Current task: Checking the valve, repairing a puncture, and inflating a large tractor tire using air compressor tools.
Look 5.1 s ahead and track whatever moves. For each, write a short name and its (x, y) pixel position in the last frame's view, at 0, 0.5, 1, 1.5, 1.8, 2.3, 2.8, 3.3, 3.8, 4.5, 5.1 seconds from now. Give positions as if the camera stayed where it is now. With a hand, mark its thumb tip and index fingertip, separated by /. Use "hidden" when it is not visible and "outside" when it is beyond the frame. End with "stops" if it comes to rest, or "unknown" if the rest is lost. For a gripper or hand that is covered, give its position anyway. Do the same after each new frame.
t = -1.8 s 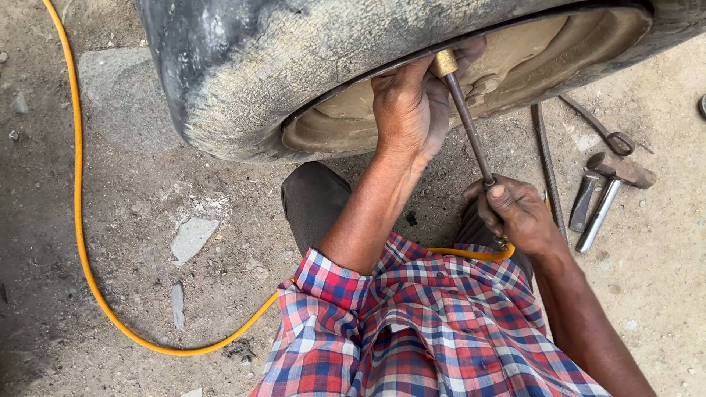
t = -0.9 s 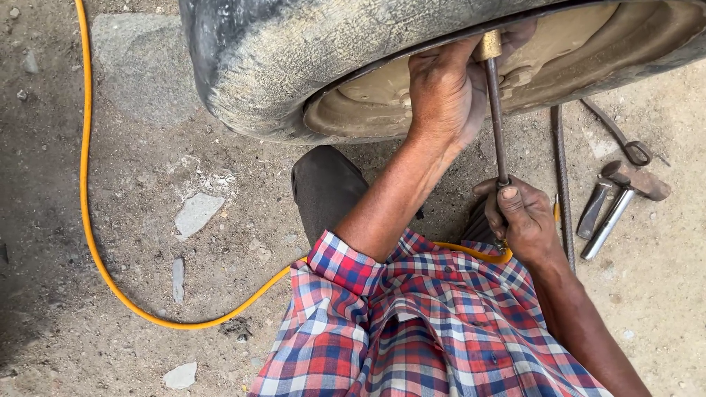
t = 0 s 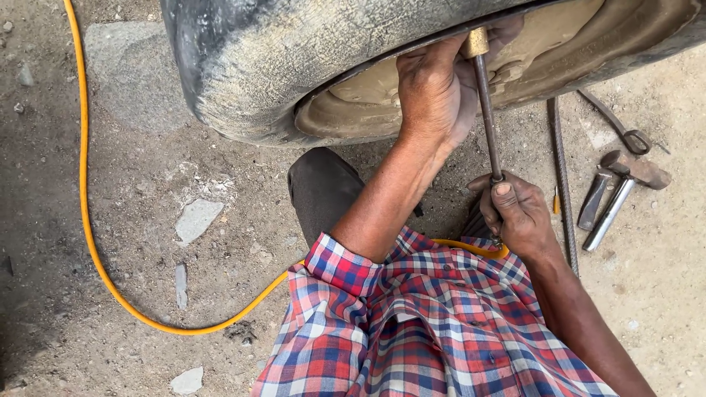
metal air inflator wand with brass tip: (489, 127) (488, 128) (489, 129) (491, 128) (491, 127) (492, 126) (497, 125) (489, 133) (484, 133) (475, 135) (477, 136)
left hand: (462, 31)/(480, 28) (461, 32)/(480, 32) (461, 30)/(482, 34) (463, 30)/(480, 30) (463, 31)/(479, 32) (462, 31)/(479, 32) (460, 34)/(472, 36) (460, 34)/(487, 29) (438, 28)/(486, 20) (443, 31)/(480, 24) (443, 39)/(480, 33)
right hand: (500, 184)/(473, 191) (500, 185)/(473, 192) (501, 186)/(474, 193) (502, 183)/(475, 191) (502, 184)/(475, 192) (503, 183)/(476, 192) (514, 181)/(483, 191) (499, 190)/(470, 201) (495, 191)/(469, 203) (481, 196)/(454, 207) (487, 195)/(456, 205)

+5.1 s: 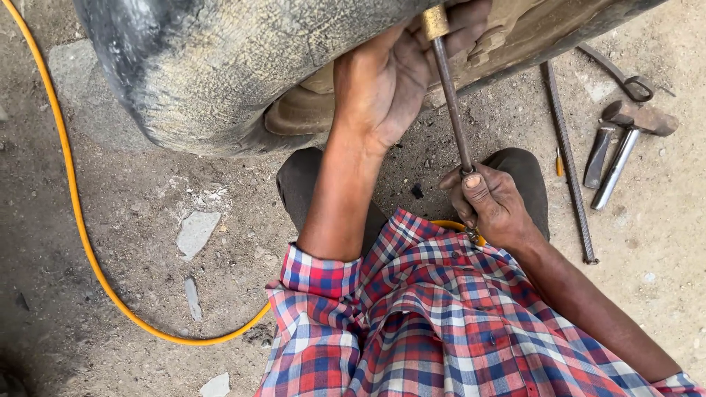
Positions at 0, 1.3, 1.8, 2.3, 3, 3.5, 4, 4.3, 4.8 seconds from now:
left hand: (400, 14)/(442, 1) (325, 63)/outside (319, 59)/(259, 17) (335, 40)/(279, 10) (341, 62)/(280, 22) (348, 61)/(283, 9) (344, 58)/outside (335, 59)/outside (332, 121)/(303, 101)

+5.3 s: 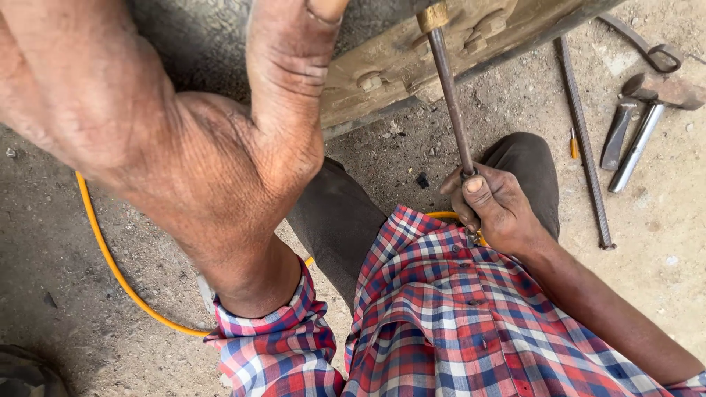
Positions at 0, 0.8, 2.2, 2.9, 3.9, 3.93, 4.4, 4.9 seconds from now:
metal air inflator wand with brass tip: (455, 116) (455, 109) (480, 110) (463, 115) (448, 125) (447, 126) (430, 136) (439, 131)
left hand: (326, 76)/(254, 23) (283, 56)/outside (405, 110)/(282, 30) (446, 58)/(412, 21) (414, 68)/(397, 62) (413, 68)/(397, 62) (388, 70)/(375, 85) (397, 54)/(383, 56)
right hand: (475, 182)/(446, 196) (470, 178)/(443, 186) (491, 173)/(460, 178) (489, 167)/(463, 173) (473, 183)/(450, 189) (473, 184)/(449, 190) (464, 179)/(448, 184) (467, 189)/(441, 211)

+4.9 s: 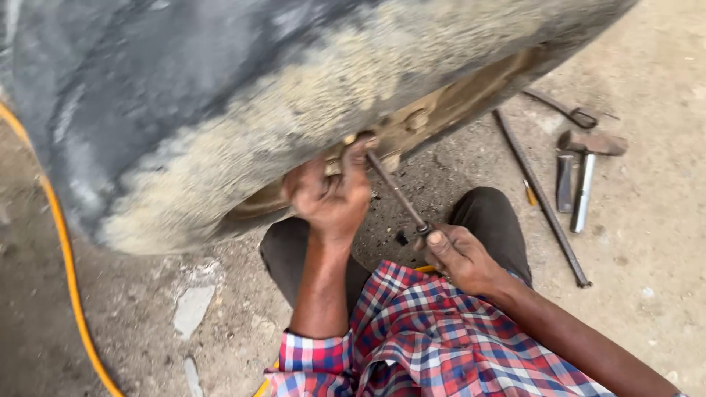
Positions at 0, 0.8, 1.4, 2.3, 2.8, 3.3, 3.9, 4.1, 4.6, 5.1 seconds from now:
left hand: (350, 141)/(340, 143) (363, 145)/(353, 138) stops

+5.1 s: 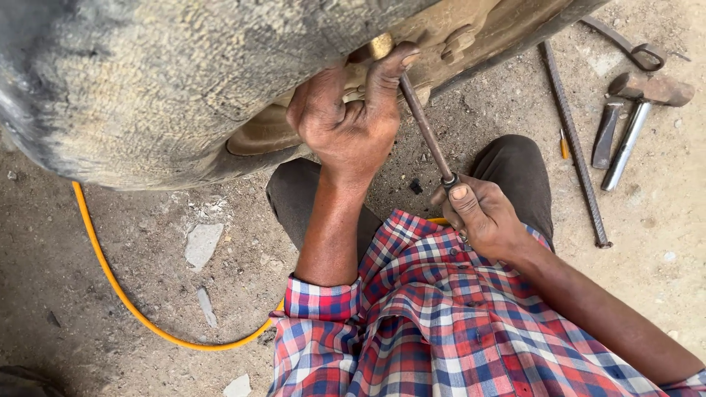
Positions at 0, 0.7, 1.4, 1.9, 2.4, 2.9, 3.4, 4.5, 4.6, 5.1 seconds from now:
metal air inflator wand with brass tip: (427, 130) (427, 128) (424, 131) (435, 128) (439, 128) (438, 139) stops
left hand: (399, 62)/(376, 42) (400, 67)/(371, 41) (399, 64)/(389, 46) (402, 55)/(384, 33) (413, 61)/(390, 31) (411, 47)/(388, 25) (414, 44)/(386, 23) (417, 47)/(399, 26) stops
right hand: (461, 190)/(437, 209) (463, 185)/(441, 205) (459, 187)/(433, 209) (460, 186)/(438, 204) (469, 184)/(440, 200) (464, 186)/(439, 201) (460, 190)/(436, 196) stops

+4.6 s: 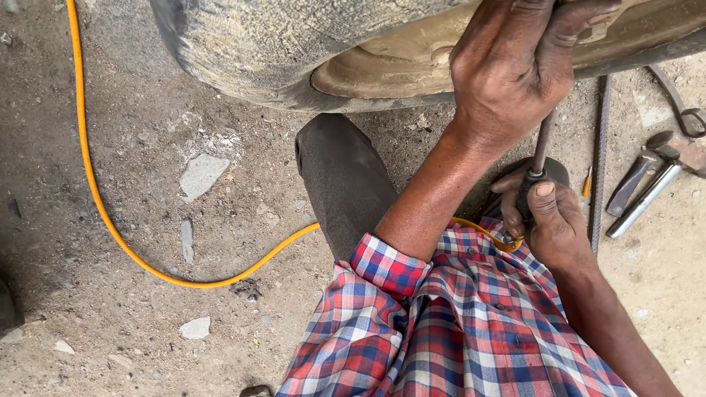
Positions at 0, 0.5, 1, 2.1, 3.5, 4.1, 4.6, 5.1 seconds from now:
left hand: (577, 22)/outside (576, 21)/outside (570, 22)/outside (569, 22)/outside (552, 27)/outside (555, 30)/(558, 7) (559, 27)/(566, 4) (554, 26)/outside
right hand: (546, 185)/(497, 189) (544, 186)/(494, 191) (545, 186)/(496, 192) (545, 187)/(494, 192) (533, 192)/(486, 200) (534, 189)/(486, 197) stops

